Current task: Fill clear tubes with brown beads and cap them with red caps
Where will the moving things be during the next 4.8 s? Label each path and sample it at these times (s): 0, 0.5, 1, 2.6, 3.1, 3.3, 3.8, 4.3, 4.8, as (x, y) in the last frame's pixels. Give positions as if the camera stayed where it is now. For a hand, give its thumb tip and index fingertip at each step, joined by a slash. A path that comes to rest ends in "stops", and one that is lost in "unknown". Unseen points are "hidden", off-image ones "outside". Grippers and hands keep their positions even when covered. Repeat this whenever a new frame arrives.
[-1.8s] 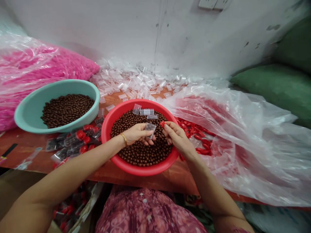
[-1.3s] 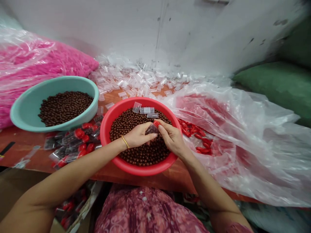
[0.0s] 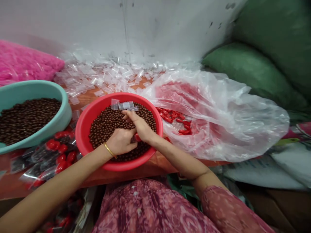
clear plastic tube: (134, 138) (107, 135) (133, 147) hidden hidden hidden hidden hidden hidden
red cap: (138, 138) (112, 129) (136, 143) hidden hidden hidden hidden hidden hidden
clear plastic tube: (134, 109) (134, 109) (134, 109) (134, 109) (134, 109) (134, 109) (134, 110) (132, 113) (129, 117)
red cap: hidden hidden hidden hidden hidden hidden (181, 123) (195, 124) (164, 115)
left hand: (133, 140)/(133, 138) (121, 134)/(116, 135) (133, 148)/(131, 145) unknown
right hand: (131, 110)/(119, 113) (162, 105)/(149, 110) (129, 119)/(111, 119) (172, 121)/(174, 121) (175, 126)/(175, 124) (176, 127)/(174, 125) (179, 123)/(179, 124) (188, 118)/(184, 123) (166, 118)/(163, 114)

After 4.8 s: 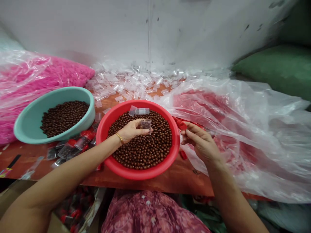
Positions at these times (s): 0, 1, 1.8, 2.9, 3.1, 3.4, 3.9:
clear plastic tube: (145, 124) (146, 134) (148, 137) hidden hidden hidden hidden
red cap: (183, 127) (151, 130) (151, 135) hidden hidden hidden hidden
clear plastic tube: (133, 111) (133, 111) (133, 111) (133, 111) (133, 111) (132, 110) (131, 124)
left hand: (153, 133)/(150, 126) (148, 139)/(146, 137) (148, 142)/(146, 141) unknown
right hand: (185, 130)/(182, 125) (152, 135)/(149, 126) (150, 129)/(147, 129) (192, 141)/(195, 139) (191, 139)/(193, 139) (199, 135)/(201, 135) (203, 137)/(204, 137)

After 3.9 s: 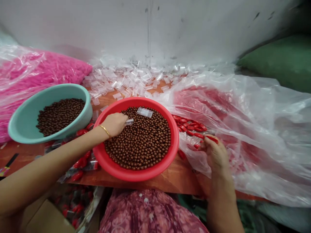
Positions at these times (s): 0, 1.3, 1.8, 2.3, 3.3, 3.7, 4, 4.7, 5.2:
clear plastic tube: (129, 122) (139, 124) (139, 125) (144, 130) (148, 143) (142, 143) hidden hidden hidden
red cap: (212, 139) (154, 122) (155, 124) (154, 130) (152, 143) (147, 142) hidden hidden hidden
clear plastic tube: (141, 111) (141, 111) (141, 111) (141, 111) (141, 111) (141, 111) (141, 111) (142, 114) (140, 130)
red cap: hidden hidden hidden hidden hidden hidden hidden (203, 135) (149, 130)
left hand: (126, 122)/(126, 123) (142, 129)/(141, 128) (144, 130)/(140, 128) (146, 138)/(148, 132) (154, 152)/(146, 150) (150, 148)/(145, 145) unknown
right hand: (203, 136)/(205, 136) (155, 122)/(151, 122) (155, 124)/(152, 123) unknown

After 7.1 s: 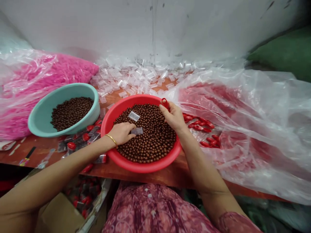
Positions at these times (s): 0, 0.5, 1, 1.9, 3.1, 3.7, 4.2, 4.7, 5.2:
clear plastic tube: (138, 131) (144, 127) (151, 122) (145, 123) (143, 125) (150, 117) (147, 121) (148, 128) (152, 135)
red cap: (165, 104) (162, 105) (160, 107) (156, 112) (160, 109) (162, 107) (157, 116) (152, 124) (157, 132)
left hand: (135, 135)/(134, 131) (135, 126)/(134, 129) (153, 128)/(153, 125) (152, 126)/(148, 126) (144, 128)/(145, 128) (153, 123)/(154, 117) (155, 128)/(153, 122) (152, 135)/(150, 132) (154, 143)/(150, 143)

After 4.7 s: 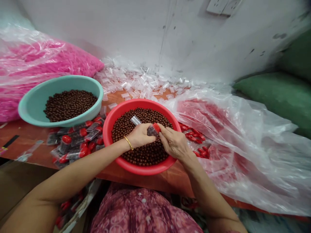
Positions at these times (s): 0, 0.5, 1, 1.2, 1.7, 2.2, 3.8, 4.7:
clear plastic tube: (152, 131) (155, 138) (156, 140) (155, 140) (154, 140) (156, 140) hidden hidden
red cap: (156, 127) (161, 136) (160, 137) (159, 139) (156, 139) (161, 139) hidden hidden
left hand: (155, 138)/(153, 135) (156, 147)/(153, 146) (157, 146)/(154, 144) (155, 144)/(153, 142) (153, 145)/(152, 140) (156, 145)/(154, 143) (117, 122)/(110, 123) (141, 126)/(140, 127)
right hand: (160, 134)/(154, 124) (168, 125)/(157, 130) (155, 123)/(152, 128) (155, 122)/(152, 127) (151, 120)/(142, 122) (163, 115)/(145, 119) unknown

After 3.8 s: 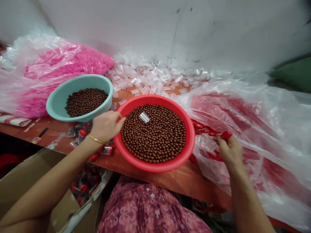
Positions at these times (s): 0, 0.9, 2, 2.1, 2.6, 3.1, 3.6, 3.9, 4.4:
clear plastic tube: (144, 118) hidden (161, 125) (161, 125) (160, 130) (161, 139) (153, 124) hidden hidden
red cap: hidden (197, 127) (166, 119) (168, 119) (165, 127) (166, 138) (160, 122) (111, 115) hidden
left hand: (125, 118)/(120, 119) (150, 122)/(149, 124) (165, 131)/(167, 128) (165, 131)/(164, 128) (164, 136)/(159, 134) (163, 143)/(161, 138) (159, 131)/(155, 125) (115, 116)/(112, 115) unknown

